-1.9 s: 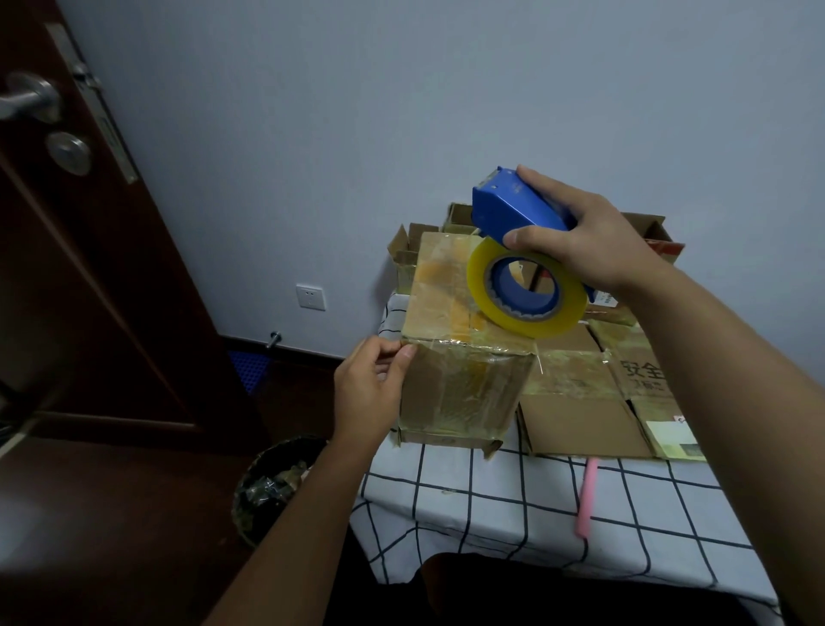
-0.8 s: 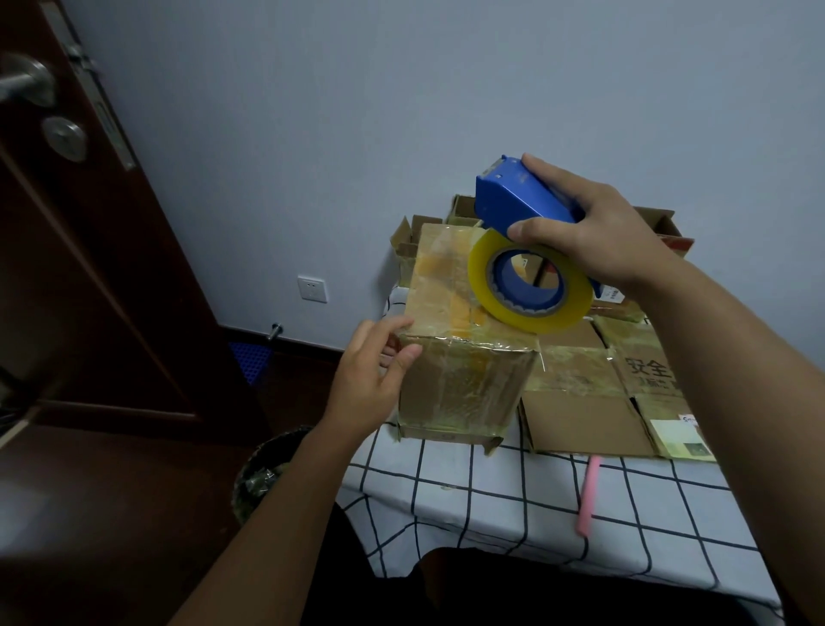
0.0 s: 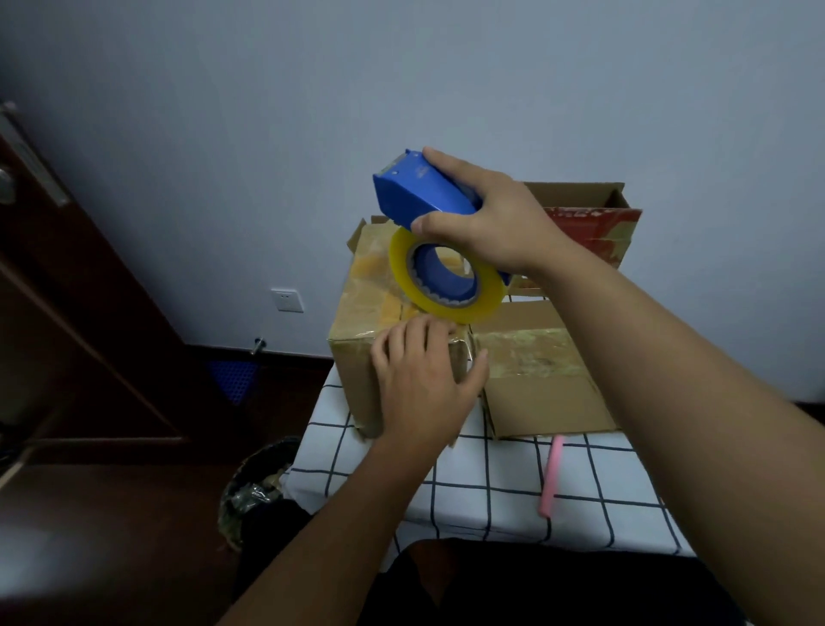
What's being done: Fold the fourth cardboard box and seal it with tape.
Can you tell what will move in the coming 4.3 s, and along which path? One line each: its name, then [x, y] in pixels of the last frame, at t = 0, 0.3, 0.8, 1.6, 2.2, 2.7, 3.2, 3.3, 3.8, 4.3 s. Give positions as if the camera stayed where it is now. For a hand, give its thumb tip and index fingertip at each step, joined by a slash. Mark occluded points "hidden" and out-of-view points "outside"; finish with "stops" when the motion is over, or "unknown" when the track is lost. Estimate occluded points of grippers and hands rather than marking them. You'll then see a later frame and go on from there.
blue tape dispenser with yellowish tape roll: [436, 235] [437, 236] [438, 236] [434, 235] [433, 237] [436, 237] [472, 214] [493, 213] [523, 197] [533, 202]
left hand: [482, 351]/[451, 334] [465, 351]/[449, 334] [461, 350]/[451, 331] [440, 344]/[428, 322] [413, 346]/[409, 323] [384, 343]/[384, 321] [487, 342]/[437, 297] [490, 334]/[435, 295] [402, 316]/[393, 288] [320, 325]/[340, 296]
right hand: [414, 222]/[422, 150] [418, 218]/[425, 146] [417, 219]/[426, 149] [415, 222]/[422, 149] [411, 223]/[415, 151] [412, 221]/[420, 150] [452, 194]/[479, 118] [474, 191]/[503, 113] [509, 171]/[546, 85] [517, 177]/[546, 87]

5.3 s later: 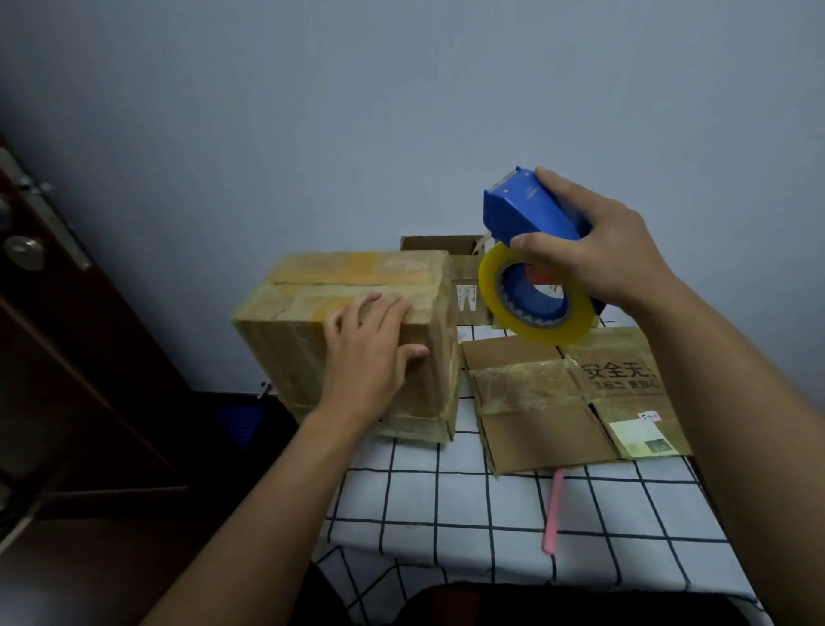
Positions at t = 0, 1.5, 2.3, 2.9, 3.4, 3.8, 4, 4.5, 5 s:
blue tape dispenser with yellowish tape roll: [534, 254] [479, 298] [439, 332] [506, 365] [534, 379] [536, 380] [534, 387] [517, 397] [512, 401]
brown cardboard box marked 6#: [357, 343] [400, 379] [395, 381] stops
left hand: [426, 340]/[407, 296] [385, 396]/[387, 348] [366, 310]/[374, 316] [311, 346]/[306, 363] [320, 363]/[313, 377] [325, 366]/[317, 381] [327, 369]/[324, 384] [319, 363]/[313, 371] [359, 383]/[328, 351]
right hand: [518, 237]/[540, 165] [452, 289]/[441, 211] [422, 333]/[376, 240] [471, 363]/[425, 302] [500, 381]/[455, 327] [502, 383]/[458, 329] [499, 390]/[459, 334] [490, 403]/[455, 343] [486, 404]/[452, 342]

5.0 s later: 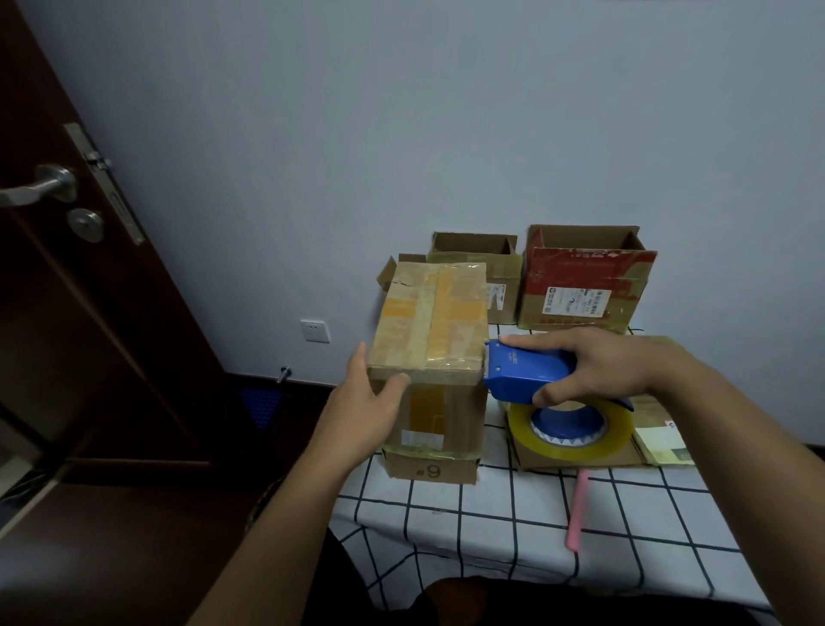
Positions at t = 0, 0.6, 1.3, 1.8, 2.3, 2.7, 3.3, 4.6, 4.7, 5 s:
blue tape dispenser with yellowish tape roll: [554, 395] [579, 393] [592, 453] [548, 281] [482, 270] [481, 271] [478, 272] stops
left hand: [404, 368]/[372, 335] [475, 390]/[484, 344] [475, 379]/[475, 360] [485, 408]/[505, 370] [470, 432]/[473, 401] [505, 397]/[465, 358] [488, 383]/[469, 368] [349, 378]/[358, 363] [363, 376]/[372, 362] [370, 375]/[373, 361]
right hand: [527, 396]/[497, 335] [556, 391]/[528, 324] [558, 460]/[517, 422] [528, 270]/[536, 202] [469, 255]/[481, 193] [468, 255]/[480, 194] [464, 257]/[473, 197] [457, 256]/[465, 197] stops

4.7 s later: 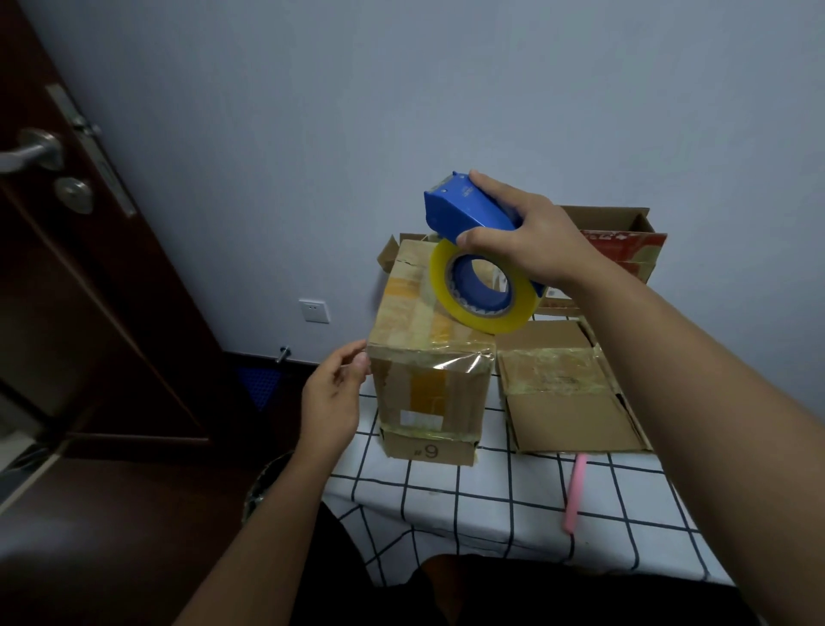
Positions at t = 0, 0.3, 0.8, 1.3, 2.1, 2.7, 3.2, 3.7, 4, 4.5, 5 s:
left hand: [361, 357]/[371, 342] [369, 356]/[372, 341] [368, 359]/[370, 341] [371, 356]/[377, 332] [366, 355]/[379, 341] [378, 353]/[378, 345] [409, 349]/[404, 336] [436, 349]/[422, 332] [451, 352]/[422, 343] [473, 364]/[435, 336] [491, 356]/[441, 337]

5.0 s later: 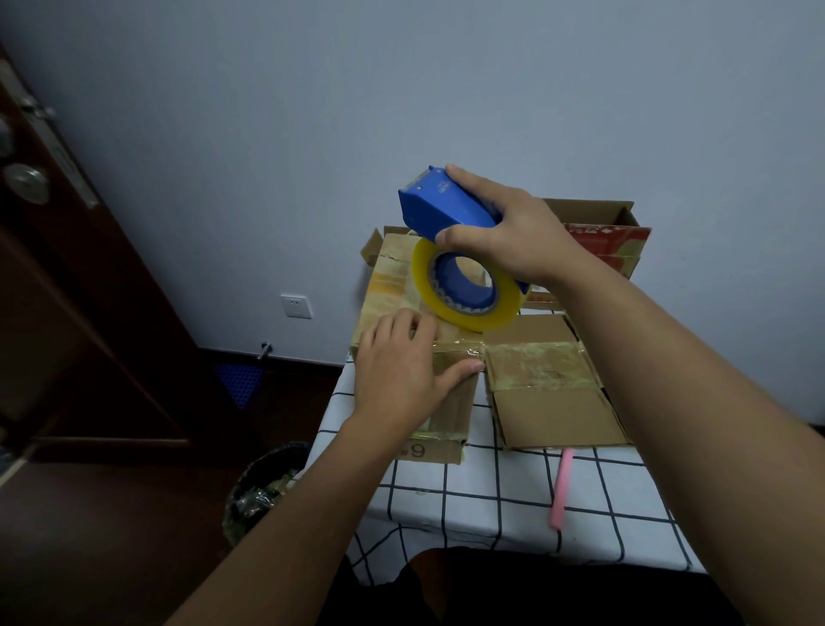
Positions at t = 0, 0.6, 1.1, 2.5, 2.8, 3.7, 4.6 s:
blue tape dispenser with yellowish tape roll: [458, 248] [463, 248] [468, 247] [539, 289] [536, 295] [557, 397] [557, 397]
brown cardboard box marked 6#: [418, 346] [418, 346] [418, 346] [397, 338] [366, 266] [417, 287] [429, 247]
left hand: [479, 355]/[428, 335] [457, 360]/[433, 343] [435, 357]/[431, 339] [434, 330]/[408, 290] [343, 270]/[310, 240] [333, 353]/[356, 340] [333, 291]/[259, 283]
right hand: [439, 231]/[446, 165] [446, 231]/[454, 163] [453, 228]/[465, 160] [545, 254]/[550, 210] [526, 280]/[541, 230] [488, 313]/[456, 316] [481, 294]/[471, 308]

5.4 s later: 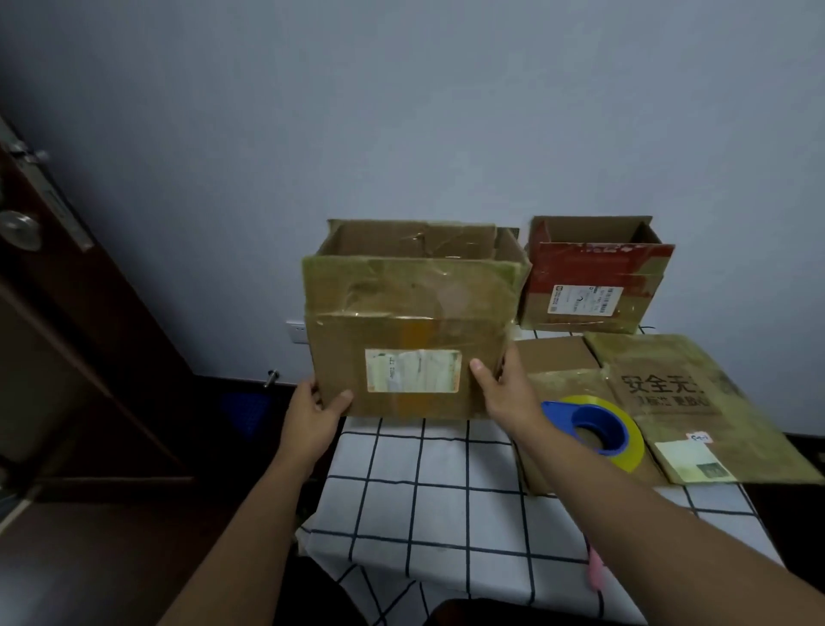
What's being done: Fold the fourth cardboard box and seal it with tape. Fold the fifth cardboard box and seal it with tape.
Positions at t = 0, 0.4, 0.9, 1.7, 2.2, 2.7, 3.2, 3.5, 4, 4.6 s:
blue tape dispenser with yellowish tape roll: [590, 432] [590, 432] [590, 432] [590, 432] [577, 434] [611, 415] [707, 491] [716, 489] [750, 485] [672, 489]
brown cardboard box marked 6#: [412, 323] [410, 324] [435, 298] [426, 298] stops
flattened cardboard box with black Chinese print: [632, 408] [632, 408] [632, 408] [632, 408] [632, 408] [632, 408] [643, 417] [655, 405] [673, 302] [565, 238]
left hand: [349, 389]/[327, 370] [364, 370]/[347, 348] [390, 339]/[366, 318] [385, 350]/[351, 332] [514, 466]/[511, 435] [545, 489]/[532, 479] [557, 427]/[524, 433] [562, 400]/[567, 395] [581, 340]/[562, 316] [429, 328]/[427, 312]
right hand: [472, 358]/[491, 332] [467, 359]/[486, 343] [483, 338]/[498, 323] [492, 339]/[509, 317] [547, 439]/[563, 392] [593, 438]/[594, 384] [695, 514]/[700, 451] [707, 514]/[717, 451] [754, 520]/[763, 450] [647, 514]/[652, 470]

